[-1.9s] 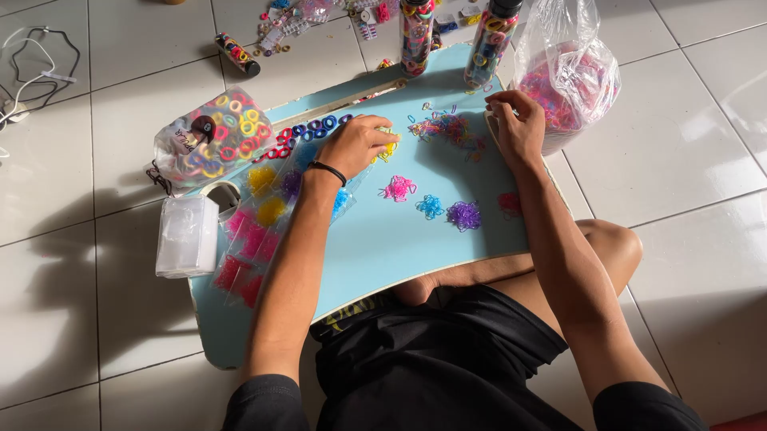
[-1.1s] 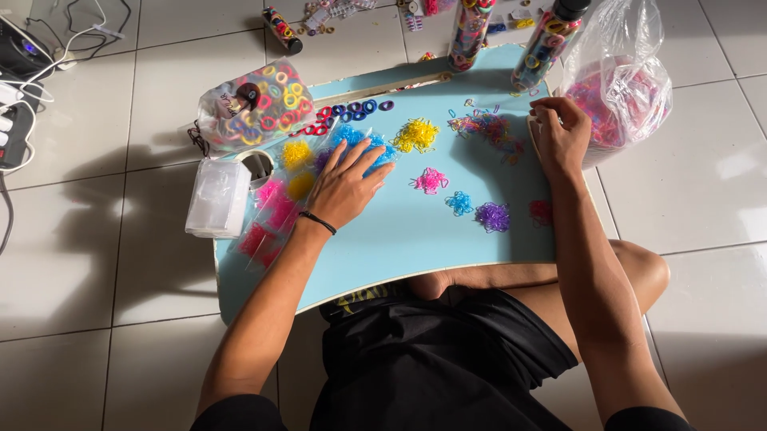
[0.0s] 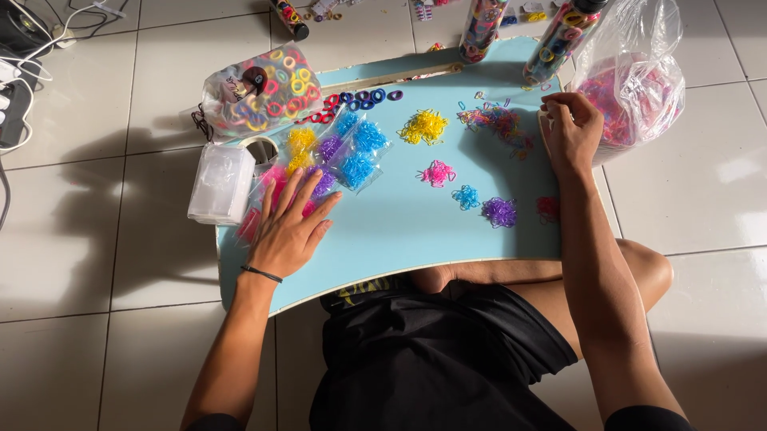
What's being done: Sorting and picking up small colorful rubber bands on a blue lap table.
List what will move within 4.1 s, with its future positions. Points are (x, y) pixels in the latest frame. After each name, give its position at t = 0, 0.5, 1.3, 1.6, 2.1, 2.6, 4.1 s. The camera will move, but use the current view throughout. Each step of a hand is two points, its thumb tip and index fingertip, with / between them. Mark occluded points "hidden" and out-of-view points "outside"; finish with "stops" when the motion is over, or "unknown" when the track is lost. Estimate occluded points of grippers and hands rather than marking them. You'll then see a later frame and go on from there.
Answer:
packet of pink rubber bands: (297, 206) (292, 202) (282, 199) (287, 203) hidden hidden (288, 198)
packet of purple rubber bands: (320, 182) (308, 176) (308, 175) (307, 175) hidden hidden (311, 169)
packet of blue rubber bands: (356, 169) (356, 167) (341, 162) (341, 162) (339, 149) (352, 135) (353, 138)
packet of blue rubber bands: (368, 138) (363, 137) (345, 125) (345, 125) (342, 120) (348, 113) (343, 111)
left hand: (330, 222)/(341, 195) (378, 185)/(391, 161) (325, 234)/(341, 212) (303, 224)/(310, 202) (351, 174)/(360, 150) (355, 153)/(366, 129) (423, 105)/(445, 112)

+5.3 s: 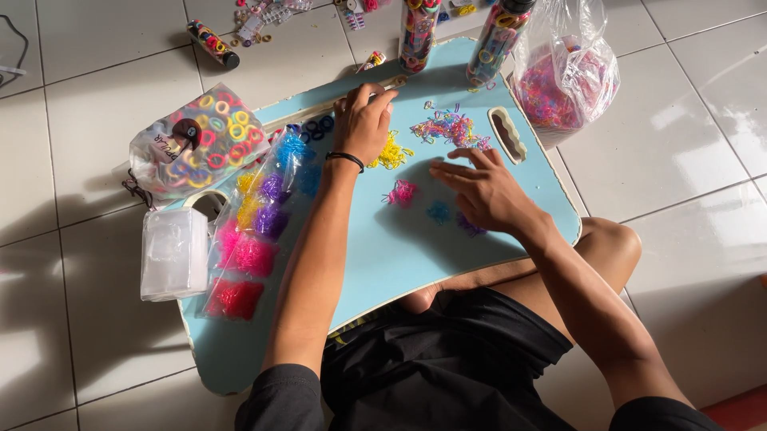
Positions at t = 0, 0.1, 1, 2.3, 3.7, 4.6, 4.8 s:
left hand: (386, 107)/(395, 94) (388, 104)/(394, 92) (389, 123)/(428, 123) (387, 126)/(427, 118) (383, 128)/(424, 107) stops
right hand: (463, 189)/(435, 177) (465, 207)/(435, 193) (470, 204)/(462, 188) (428, 180)/(433, 150) (444, 189)/(449, 167) (424, 215)/(422, 174) (429, 237)/(430, 204)

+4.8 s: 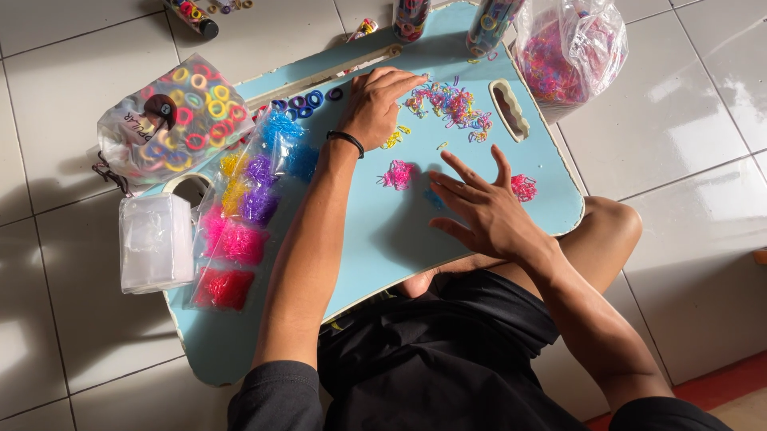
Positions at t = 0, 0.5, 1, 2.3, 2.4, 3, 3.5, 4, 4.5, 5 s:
left hand: (383, 104)/(425, 80) (390, 87)/(418, 63) (377, 57)/(396, 45) (387, 71)/(401, 60) (388, 71)/(402, 60) (388, 95)/(415, 104) (374, 102)/(392, 121) (369, 108)/(398, 112) (366, 105)/(399, 100) (368, 112)/(404, 106)
right hand: (431, 223)/(432, 188) (408, 197)/(414, 148) (373, 162)/(378, 112) (417, 142)/(415, 126) (417, 137)/(416, 118) (434, 113)/(434, 97) (451, 103)/(453, 92) (453, 103)/(452, 94) (432, 128)/(422, 116) (430, 170)/(417, 151)

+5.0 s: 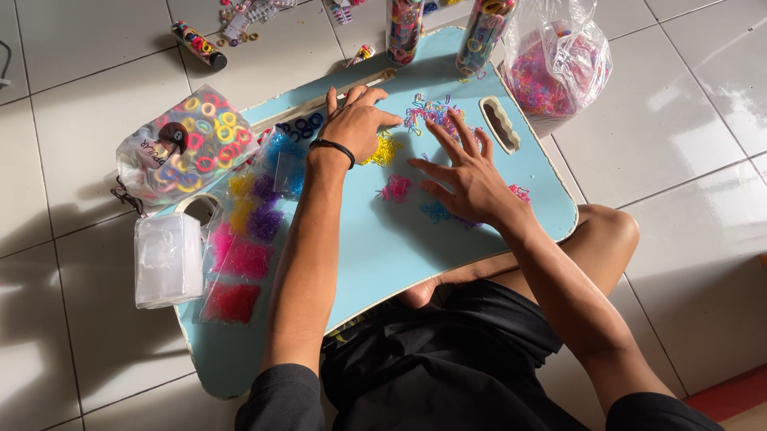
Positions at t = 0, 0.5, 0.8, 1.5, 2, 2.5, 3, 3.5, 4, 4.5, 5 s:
right hand: (422, 184)/(410, 166) (446, 181)/(429, 170) (436, 189)/(427, 173) (431, 184)/(426, 164) (459, 188)/(448, 179) (508, 187)/(471, 188) (499, 199)/(463, 187) (449, 216)/(451, 202) (440, 211)/(440, 195) (419, 211)/(414, 200) (418, 145)/(420, 135)

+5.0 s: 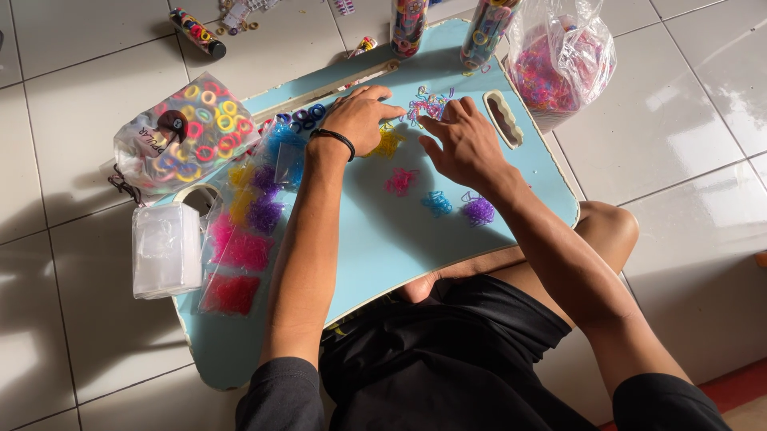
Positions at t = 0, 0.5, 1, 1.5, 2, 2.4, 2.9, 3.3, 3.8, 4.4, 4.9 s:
left hand: (364, 124)/(400, 114) (366, 121)/(400, 114) (366, 121)/(400, 114) (364, 120)/(397, 107) (365, 119)/(396, 106) (365, 118)/(395, 105) stops
right hand: (422, 139)/(424, 130) (425, 168)/(423, 155) (433, 163)/(429, 155) (414, 156)/(402, 144) (416, 142)/(399, 136) (437, 145)/(418, 134) (432, 132)/(408, 126) (457, 152)/(430, 142) (496, 190)/(464, 181) (486, 171)/(481, 161) (487, 179)/(467, 169)

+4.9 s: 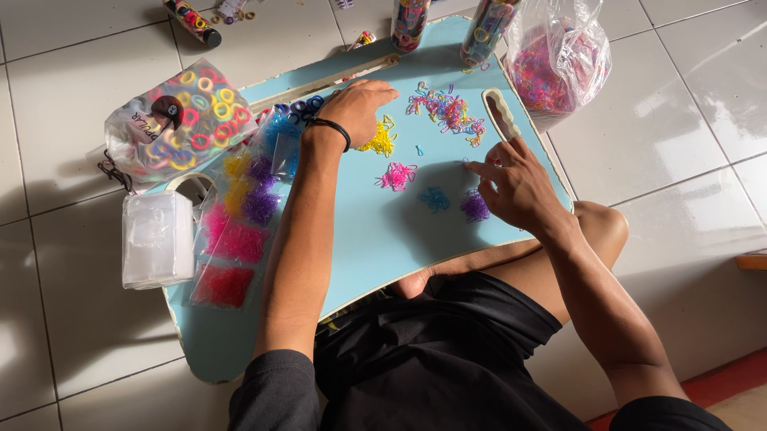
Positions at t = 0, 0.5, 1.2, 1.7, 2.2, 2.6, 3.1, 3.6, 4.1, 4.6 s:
right hand: (485, 175)/(465, 164) (484, 155)/(467, 138) (474, 172)/(453, 150) (475, 149)/(455, 141) (477, 140)/(453, 129) (476, 155)/(448, 145) (472, 152)/(452, 150) (475, 152)/(456, 148) (465, 167)/(446, 155) (463, 158)/(434, 147)

